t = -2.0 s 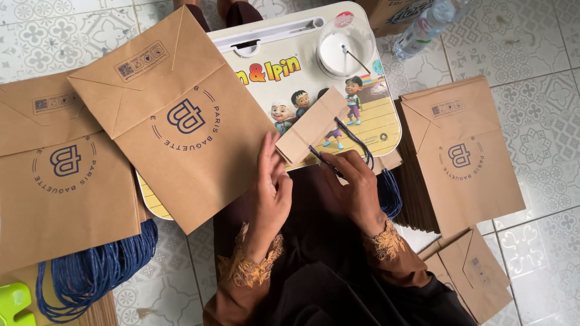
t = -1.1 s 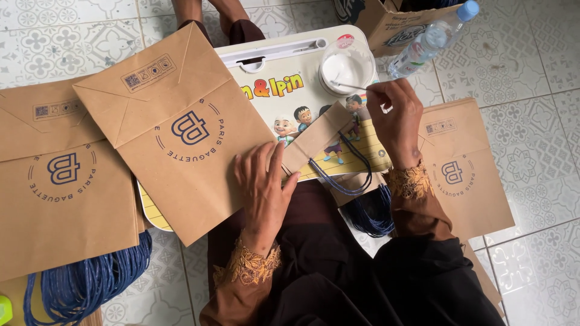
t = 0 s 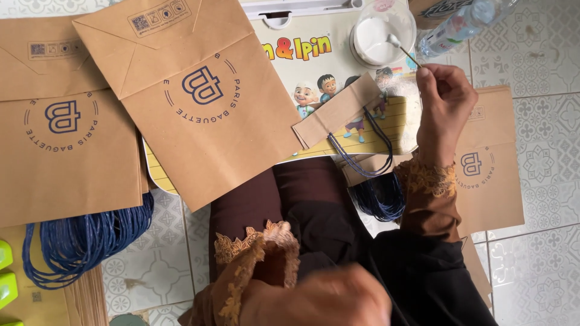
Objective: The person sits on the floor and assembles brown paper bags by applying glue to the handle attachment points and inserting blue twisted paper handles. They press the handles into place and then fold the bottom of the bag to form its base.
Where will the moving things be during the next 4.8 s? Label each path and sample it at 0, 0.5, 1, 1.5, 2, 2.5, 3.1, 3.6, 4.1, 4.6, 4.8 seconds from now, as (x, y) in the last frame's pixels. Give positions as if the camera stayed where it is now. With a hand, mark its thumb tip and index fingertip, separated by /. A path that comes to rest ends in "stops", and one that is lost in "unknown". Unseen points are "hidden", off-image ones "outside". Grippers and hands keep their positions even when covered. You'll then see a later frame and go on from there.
glue applicator stick: (405, 52) (356, 123) (348, 130) (362, 121) (369, 111) (386, 110) (361, 138) (340, 140) (342, 136) (319, 140) (323, 137)
left hand: (403, 260)/(393, 222) (314, 149)/(300, 124) (314, 151)/(301, 126) (314, 151)/(301, 127) (314, 151)/(300, 128) (314, 151)/(301, 127) (315, 151)/(301, 127) (315, 151)/(301, 127) (315, 152)/(301, 126) (315, 151)/(300, 125) (315, 151)/(296, 122)
right hand: (420, 68)/(421, 69) (370, 138)/(373, 131) (360, 144)/(360, 139) (361, 133)/(362, 130) (377, 122)/(377, 117) (397, 126)/(397, 122) (371, 150)/(371, 145) (352, 152)/(351, 146) (354, 148)/(352, 144) (336, 153)/(334, 148) (343, 148)/(341, 145)

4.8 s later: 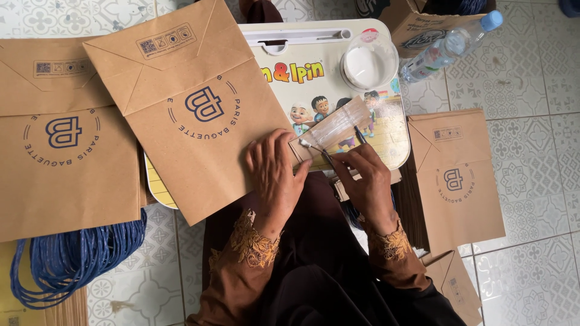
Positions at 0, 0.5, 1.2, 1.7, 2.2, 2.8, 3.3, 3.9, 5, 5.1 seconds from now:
glue applicator stick: (318, 149) (320, 153) (324, 154) (336, 149) (357, 132) (366, 125) (362, 116) (385, 70) (377, 78) (377, 78)
blue twisted handle on brown paper strip: (332, 130) (332, 130) (332, 130) (332, 130) (338, 125) (340, 123) (340, 122) (341, 120) (415, 115) (422, 115)
left hand: (309, 163)/(292, 136) (309, 163)/(294, 137) (310, 164)/(294, 137) (306, 166)/(294, 139) (306, 166)/(295, 139) (311, 154)/(298, 131) (310, 154)/(298, 131) (315, 154)/(299, 128) (314, 150)/(317, 138) (312, 150)/(316, 141)
right hand: (336, 160)/(334, 157) (337, 162)/(333, 161) (343, 159)/(340, 158) (356, 155)/(353, 153) (371, 147)/(371, 142) (375, 140)/(376, 135) (375, 132)/(374, 127) (398, 91)/(399, 84) (440, 146)/(441, 147) (447, 146)/(447, 149)

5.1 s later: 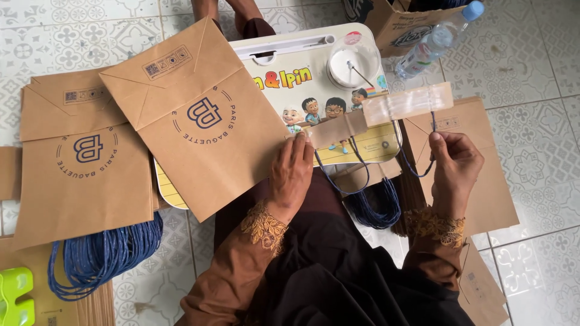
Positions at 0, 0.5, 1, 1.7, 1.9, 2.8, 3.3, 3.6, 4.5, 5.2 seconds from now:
blue twisted handle on brown paper strip: (408, 105) (443, 104) (352, 132) (427, 168) (391, 169) (266, 194) (274, 180) (269, 173) (260, 173) (260, 173)
blue twisted handle on brown paper strip: (336, 130) (355, 109) stops
left hand: (305, 147)/(307, 138) (345, 145)/(341, 130) (340, 166)/(350, 158) (288, 203)/(281, 190) (244, 198)/(226, 164) (210, 159)/(218, 148) (205, 157)/(215, 146) (206, 159)/(217, 148) (229, 172)/(230, 156) (235, 175)/(232, 158)
right hand: (434, 133)/(435, 135) (458, 145)/(460, 145) (368, 176)/(372, 172) (368, 169)/(367, 170) (363, 177)/(358, 168) (300, 203)/(298, 196) (307, 189)/(307, 181) (302, 185)/(303, 176) (287, 179)/(288, 172) (288, 180)/(288, 173)

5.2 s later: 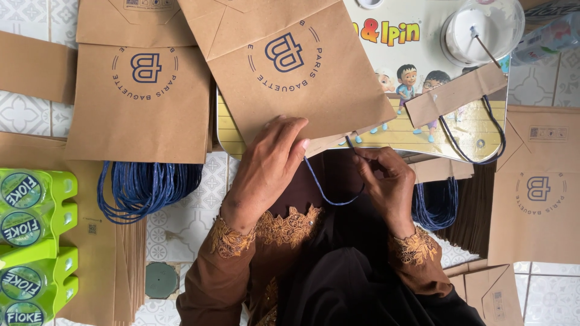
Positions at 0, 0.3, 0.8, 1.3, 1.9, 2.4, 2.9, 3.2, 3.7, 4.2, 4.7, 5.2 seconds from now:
blue twisted handle on brown paper strip: (326, 142) (326, 143) (326, 145) (329, 146) (329, 145) (328, 145) (328, 145) (327, 144) (317, 158) (320, 190) stops
left hand: (308, 141)/(308, 120) (311, 142)/(311, 123) (313, 143)/(311, 128) (313, 144)/(310, 129) (315, 142)/(312, 128) (315, 141)/(312, 128) (314, 140)/(311, 127) (314, 141)/(310, 128) (309, 156)/(307, 133) (318, 147)/(318, 112) (316, 149)/(317, 112) (321, 149)/(319, 112)
right hand: (356, 158)/(358, 150) (357, 159)/(359, 150) (357, 159)/(358, 150) (346, 168)/(349, 152) (314, 180)/(313, 164) (313, 181)/(311, 165) (354, 157)/(355, 142) (354, 156)/(354, 141) (315, 163)/(317, 131) (319, 154)/(320, 121) (316, 158)/(320, 126) (324, 166)/(322, 133)

